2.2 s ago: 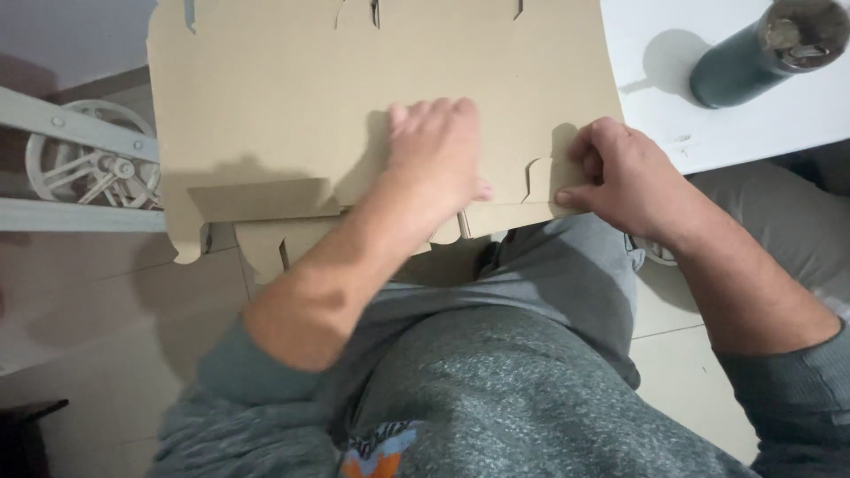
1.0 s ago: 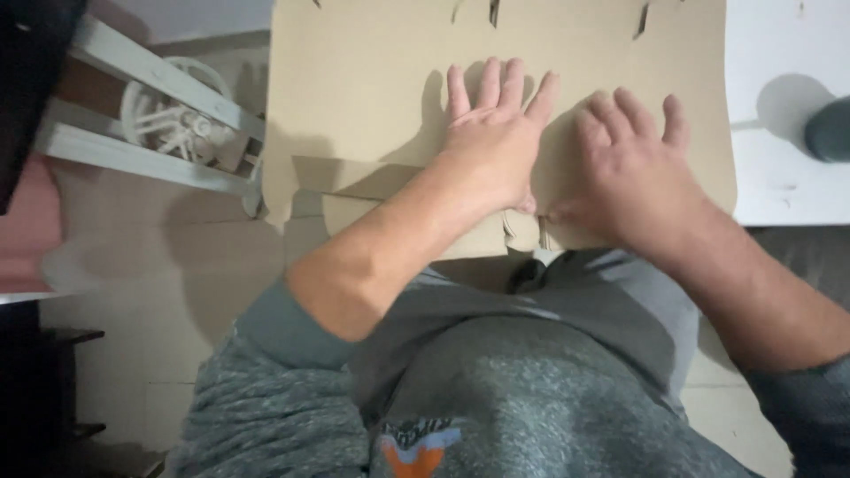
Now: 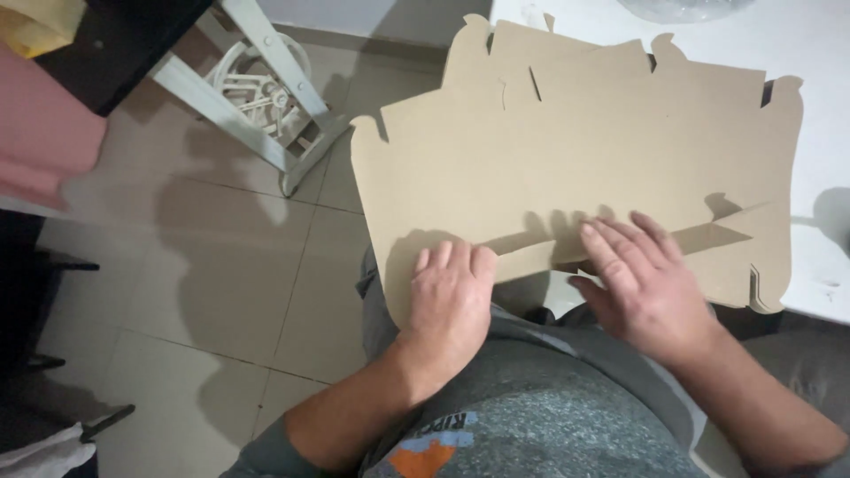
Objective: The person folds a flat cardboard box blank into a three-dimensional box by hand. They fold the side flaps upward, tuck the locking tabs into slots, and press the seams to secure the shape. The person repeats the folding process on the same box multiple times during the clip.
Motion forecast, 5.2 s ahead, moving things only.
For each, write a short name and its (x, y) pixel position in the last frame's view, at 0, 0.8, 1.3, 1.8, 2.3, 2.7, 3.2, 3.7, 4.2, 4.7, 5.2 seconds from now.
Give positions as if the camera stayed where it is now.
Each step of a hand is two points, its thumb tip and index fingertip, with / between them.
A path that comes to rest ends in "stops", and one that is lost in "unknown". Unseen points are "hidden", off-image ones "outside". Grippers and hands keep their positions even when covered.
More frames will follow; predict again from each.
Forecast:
brown cardboard box blank: (571, 159) (600, 168) (625, 140) (627, 131) (634, 133) (643, 137) (641, 128) (661, 175) (716, 114) (669, 99) (680, 115)
left hand: (488, 276)/(484, 263) (493, 275)/(507, 249) (571, 291)/(580, 268) (580, 246)/(549, 221) (602, 294)/(601, 242) (589, 300)/(583, 223) (560, 199)/(556, 176) (530, 218)/(583, 223) (590, 176)/(584, 164) (571, 129)/(564, 120) (560, 103)/(558, 104)
right hand: (584, 273)/(585, 230) (678, 282)/(683, 224) (704, 320)/(685, 287) (674, 274)/(705, 277) (638, 287)/(630, 241) (620, 293)/(644, 240) (627, 279)/(670, 215) (800, 340)/(803, 326) outside (756, 175)/(839, 61) (776, 187)/(787, 159)

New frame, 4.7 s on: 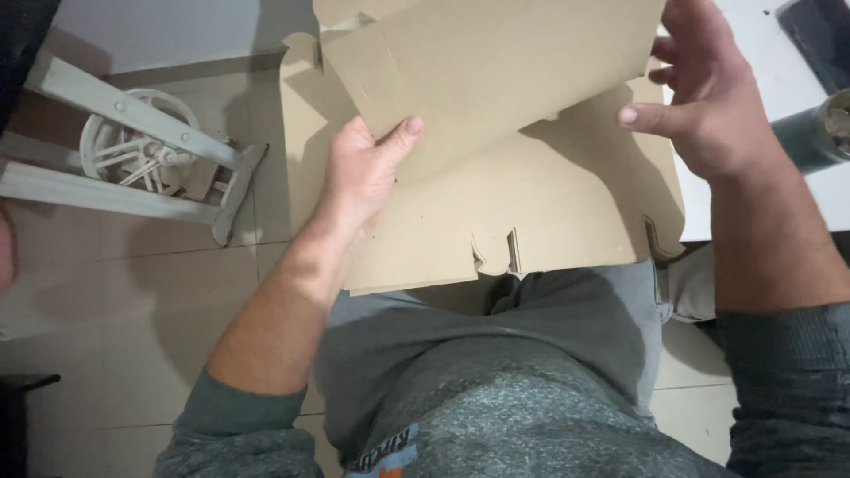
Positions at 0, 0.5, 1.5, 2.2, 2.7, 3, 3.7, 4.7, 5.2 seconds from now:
brown cardboard box blank: (505, 66) (529, 74) (527, 91) (502, 105) (497, 84) (500, 90) (546, 41) (514, 68) (501, 79)
left hand: (420, 124)/(418, 111) (401, 98)/(406, 96) (477, 159)/(485, 116) (496, 248)/(473, 162) (458, 243)/(443, 164) (416, 197)/(362, 137) (361, 92)/(357, 90) (314, 180)/(149, 131) (392, 163)/(369, 102)
right hand: (613, 123)/outside (645, 121)/(650, 87) (605, 142)/(669, 68) (516, 213)/(521, 164) (566, 194)/(557, 156) (612, 160)/(660, 102) (735, 139)/(800, 19) unknown

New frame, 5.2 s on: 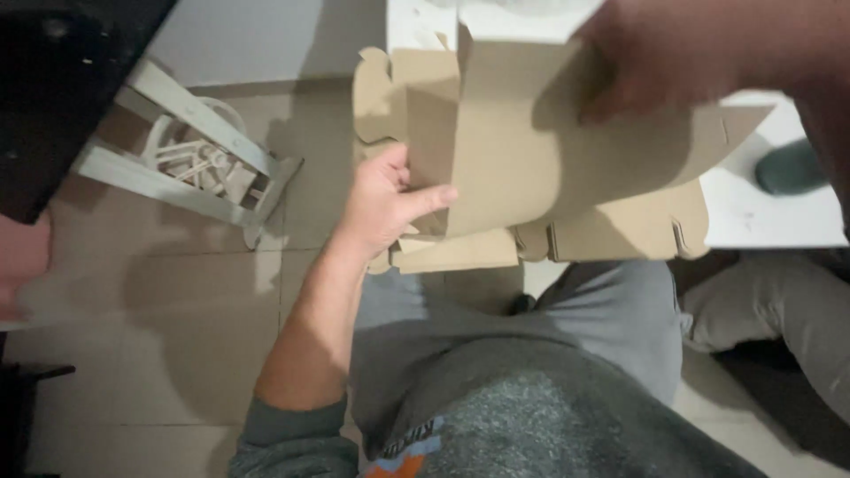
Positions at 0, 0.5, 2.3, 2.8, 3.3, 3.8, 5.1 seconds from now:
brown cardboard box blank: (558, 139) (591, 130) (521, 162) (511, 156) (518, 159) (521, 153) (518, 136)
left hand: (460, 195)/(442, 144) (491, 184)/(422, 91) (504, 225)/(517, 187) (512, 259)/(502, 207) (487, 266)/(479, 218) (447, 256)/(429, 227) (464, 265)/(459, 264)
right hand: (596, 112)/(583, 71) (666, 160)/(641, 144) (534, 134)/(544, 118) (518, 284)/(523, 204) (563, 288)/(578, 208) (595, 272)/(616, 207) (581, 277)/(566, 267)

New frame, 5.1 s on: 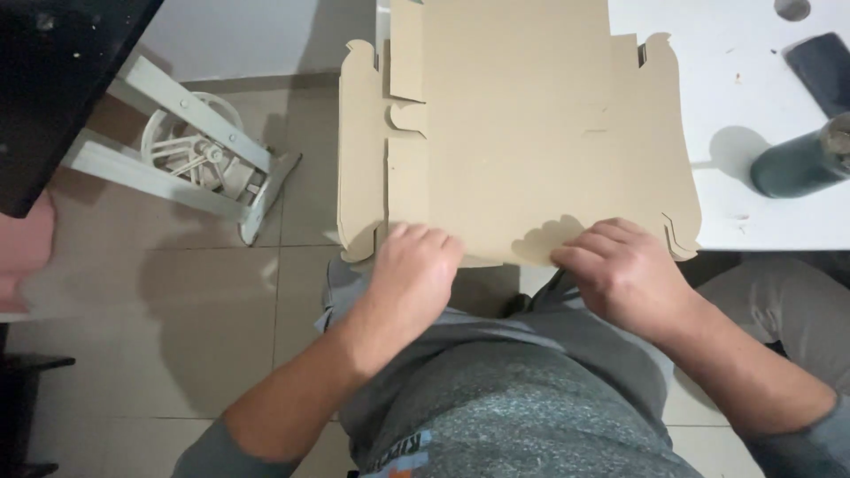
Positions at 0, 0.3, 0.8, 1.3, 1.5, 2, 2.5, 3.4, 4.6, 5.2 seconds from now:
brown cardboard box blank: (505, 119) (509, 119) (520, 115) (513, 124) (512, 118) (514, 131) (510, 125) (497, 132) (494, 110) (516, 176)
left hand: (455, 259)/(451, 258) (490, 239)/(449, 213) (528, 300)/(499, 233) (540, 324)/(510, 245) (619, 323)/(597, 241) (443, 305)/(409, 242) (386, 202)/(413, 178) (425, 233)/(439, 222) (519, 306)/(529, 248) (441, 307)/(437, 302)
right hand: (580, 266)/(563, 256) (548, 234)/(560, 224) (570, 241)/(616, 149) (594, 223)/(625, 163) (605, 211)/(621, 164) (610, 222)/(621, 176) (485, 265)/(483, 213) (587, 265)/(569, 255) (570, 264)/(556, 258) (559, 287)/(548, 273)

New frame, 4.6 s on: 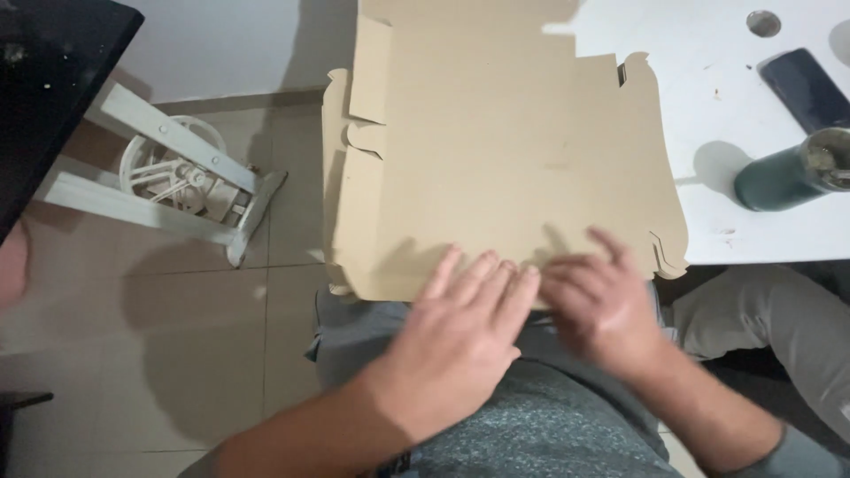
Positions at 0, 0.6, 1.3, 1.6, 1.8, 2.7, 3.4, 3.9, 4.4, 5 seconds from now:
brown cardboard box blank: (478, 139) (501, 204) (504, 172) (508, 168) (505, 165) (500, 166) (501, 172) (493, 175) (504, 180) (493, 181)
left hand: (509, 334)/(517, 276) (432, 335)/(428, 329) (439, 295)/(437, 261) (433, 268)/(439, 243) (438, 256)/(436, 246) (489, 261)/(457, 182) (479, 254)/(461, 242) (438, 268)/(402, 203) (367, 242)/(381, 205) (384, 245)/(333, 191)
right hand: (557, 285)/(543, 280) (547, 310)/(535, 298) (492, 284)/(466, 259) (503, 270)/(480, 245) (481, 254)/(469, 231) (503, 243)/(507, 201) (522, 258)/(530, 240) (512, 251)/(531, 213) (524, 257)/(545, 191) (449, 244)/(457, 187)

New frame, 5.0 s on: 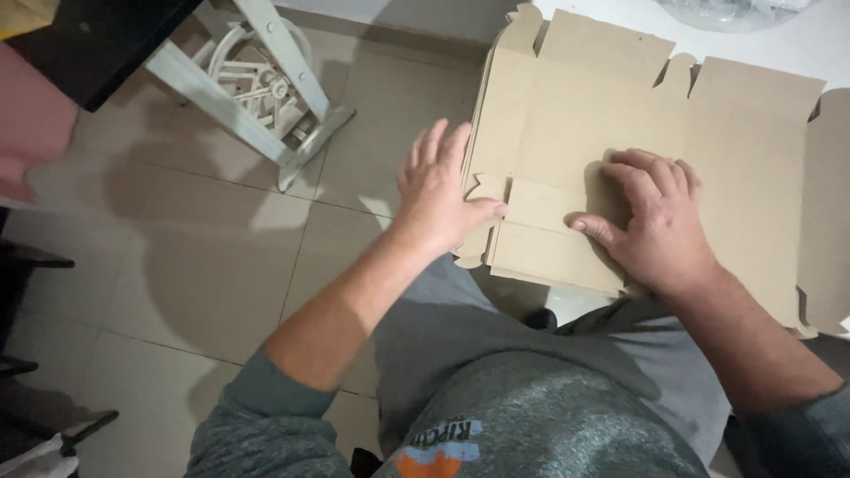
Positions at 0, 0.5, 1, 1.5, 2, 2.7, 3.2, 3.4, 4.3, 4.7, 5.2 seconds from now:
brown cardboard box blank: (657, 179) (659, 173) (678, 171) (671, 177) (652, 147) (628, 161) (670, 162) (644, 156) (643, 168) (637, 167) (657, 157)
left hand: (504, 209)/(471, 136) (487, 209)/(467, 140) (522, 184)/(518, 88) (627, 230)/(629, 242) (656, 269)/(657, 259) (723, 308)/(726, 220) (749, 281)/(728, 266) (737, 284)/(714, 257) (677, 294)/(679, 205) (717, 305)/(711, 222) (748, 276)/(732, 276)
right hand: (574, 229)/(605, 173) (577, 233)/(612, 168) (751, 218)/(775, 165) (696, 324)/(711, 268) (705, 290)/(706, 269) (760, 286)/(768, 259) (771, 313)/(799, 304) (753, 294)/(807, 286) (759, 319)/(790, 291) (763, 319)/(788, 291) (773, 311)/(798, 302)

